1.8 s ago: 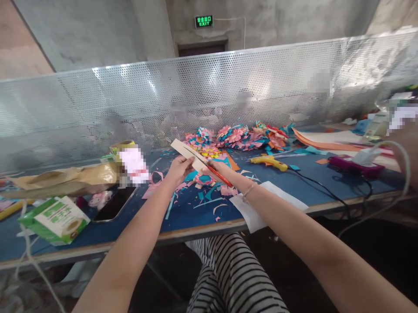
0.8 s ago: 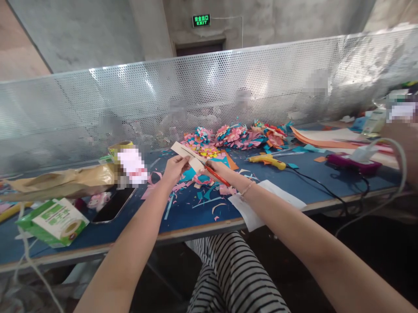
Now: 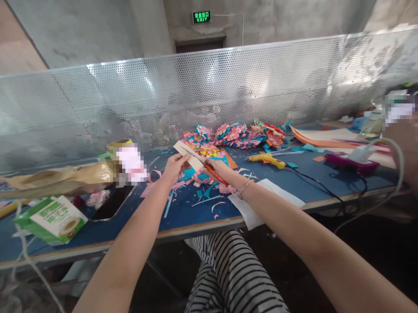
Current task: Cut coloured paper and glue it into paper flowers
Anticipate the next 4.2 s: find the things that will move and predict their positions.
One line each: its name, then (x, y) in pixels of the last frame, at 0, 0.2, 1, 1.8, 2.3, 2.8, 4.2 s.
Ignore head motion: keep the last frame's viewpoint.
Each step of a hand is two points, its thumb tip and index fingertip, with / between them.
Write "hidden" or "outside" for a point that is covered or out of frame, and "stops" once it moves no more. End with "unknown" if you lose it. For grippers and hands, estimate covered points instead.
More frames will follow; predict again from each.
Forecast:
beige paper strip: (189, 156) (187, 157) (190, 160) (192, 162) (193, 163) (193, 164) (199, 168)
left hand: (192, 155)/(190, 156) (188, 153)/(186, 154) (193, 155)/(192, 155) (197, 158)/(199, 159) (198, 161)/(199, 159) (198, 161)/(198, 161) (197, 161)/(195, 164)

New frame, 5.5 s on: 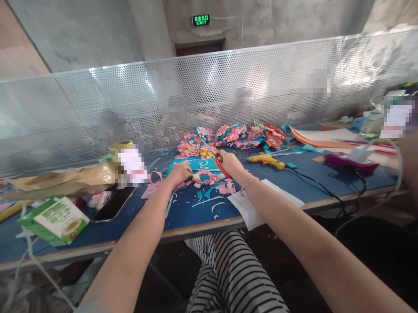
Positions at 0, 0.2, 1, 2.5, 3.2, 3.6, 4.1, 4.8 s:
beige paper strip: hidden hidden (175, 140) (192, 156) (191, 157) (192, 160) stops
left hand: (189, 175)/(192, 175) (189, 175)/(193, 174) (178, 158)/(177, 149) (186, 168)/(193, 159) (185, 167)/(193, 159) (185, 167)/(193, 161) stops
right hand: (215, 160)/(217, 157) (215, 160)/(216, 158) (207, 167)/(212, 161) (207, 166)/(210, 163) (209, 164)/(214, 166) stops

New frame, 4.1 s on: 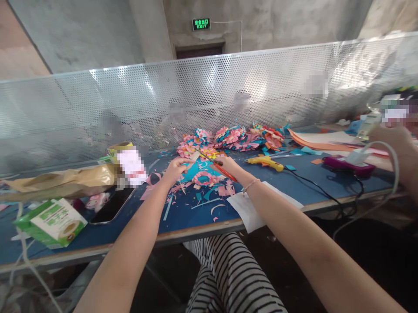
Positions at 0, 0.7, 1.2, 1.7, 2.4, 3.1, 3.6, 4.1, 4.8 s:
orange-handled scissors: (215, 162) (214, 162) (218, 161) (221, 171) (224, 171) stops
yellow hot glue gun: (265, 163) (265, 163) (265, 163) (265, 163) (260, 161) (236, 142) (218, 150) (216, 151) (220, 148)
left hand: (185, 169)/(193, 163) (186, 171)/(194, 164) (186, 169)/(193, 162) (190, 163)/(189, 161) (188, 162)/(181, 159) (188, 161)/(185, 160) (192, 163)/(188, 161) stops
right hand: (210, 166)/(214, 169) (208, 166)/(216, 169) (215, 165)/(218, 162) (220, 169)/(223, 167) (257, 164)/(270, 158) (235, 152)/(239, 148) (222, 158)/(222, 152) (223, 159)/(222, 154) (221, 157)/(224, 151)

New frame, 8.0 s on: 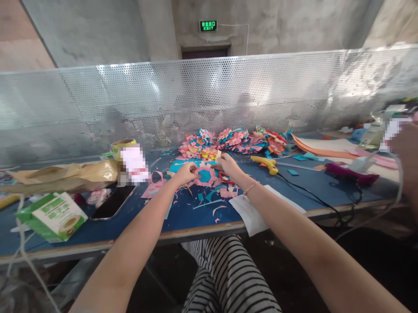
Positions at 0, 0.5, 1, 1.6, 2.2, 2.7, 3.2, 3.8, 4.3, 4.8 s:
pink and teal paper flower: (204, 176) (202, 166) (204, 162) (206, 168) (209, 174) (202, 165) (200, 162) (198, 159) (200, 158) (203, 160)
left hand: (200, 177)/(196, 171) (201, 167)/(191, 161) (190, 152)/(195, 158) (196, 159)/(201, 162) (206, 169)/(205, 166) (198, 169)/(196, 163) (197, 166)/(193, 161) (196, 164)/(189, 162) (199, 164)/(192, 161) (202, 166)/(196, 162)
right hand: (216, 159)/(218, 159) (211, 164)/(214, 164) (213, 161)/(217, 162) (216, 160)/(221, 161) (211, 167)/(216, 167) (219, 155)/(226, 156) (215, 160)/(221, 160) (213, 167)/(217, 165) (211, 168)/(216, 167) (210, 167)/(212, 165)

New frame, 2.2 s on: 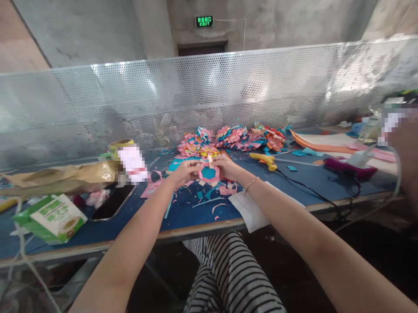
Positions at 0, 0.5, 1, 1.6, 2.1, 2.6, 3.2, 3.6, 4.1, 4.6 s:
beige paper strip: (210, 160) (222, 151) (216, 155) hidden hidden hidden hidden hidden (194, 159) (192, 162)
pink and teal paper flower: (208, 173) (201, 164) (198, 160) (197, 157) (199, 157) (201, 158) (200, 157) (199, 157) (197, 159) (197, 161)
left hand: (205, 167)/(204, 165) (197, 168)/(195, 162) (196, 164)/(192, 160) (194, 163)/(188, 161) (198, 162)/(191, 160) (200, 165)/(194, 161) (200, 164)/(191, 163) (200, 163)/(193, 162) (196, 165)/(195, 152) (195, 163)/(194, 156)
right hand: (210, 165)/(215, 165) (218, 153)/(225, 154) (214, 159)/(220, 158) (212, 165)/(216, 163) (210, 166)/(215, 165) (209, 165)/(211, 163) (209, 167)/(213, 164) (205, 168)/(211, 166) (212, 163)/(203, 162) (207, 167)/(199, 163)

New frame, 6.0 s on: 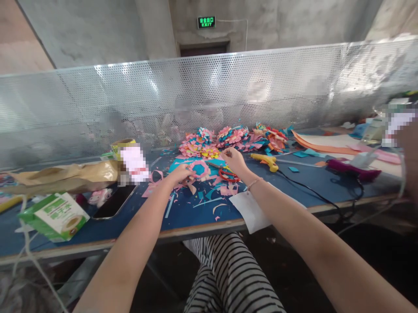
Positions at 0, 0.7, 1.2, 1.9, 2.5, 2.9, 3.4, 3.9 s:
left hand: (200, 174)/(193, 171) (199, 167)/(198, 163) (202, 163)/(201, 165) (198, 166)/(200, 167) (198, 166)/(199, 168) (192, 165)/(192, 168) (156, 160)/(162, 158) (176, 160)/(178, 165)
right hand: (222, 154)/(223, 155) (215, 161)/(215, 160) (209, 168)/(202, 164) (208, 172)/(200, 168) (208, 172)/(200, 165) (213, 165)/(208, 160) (211, 174)/(206, 172) (212, 172)/(207, 166)

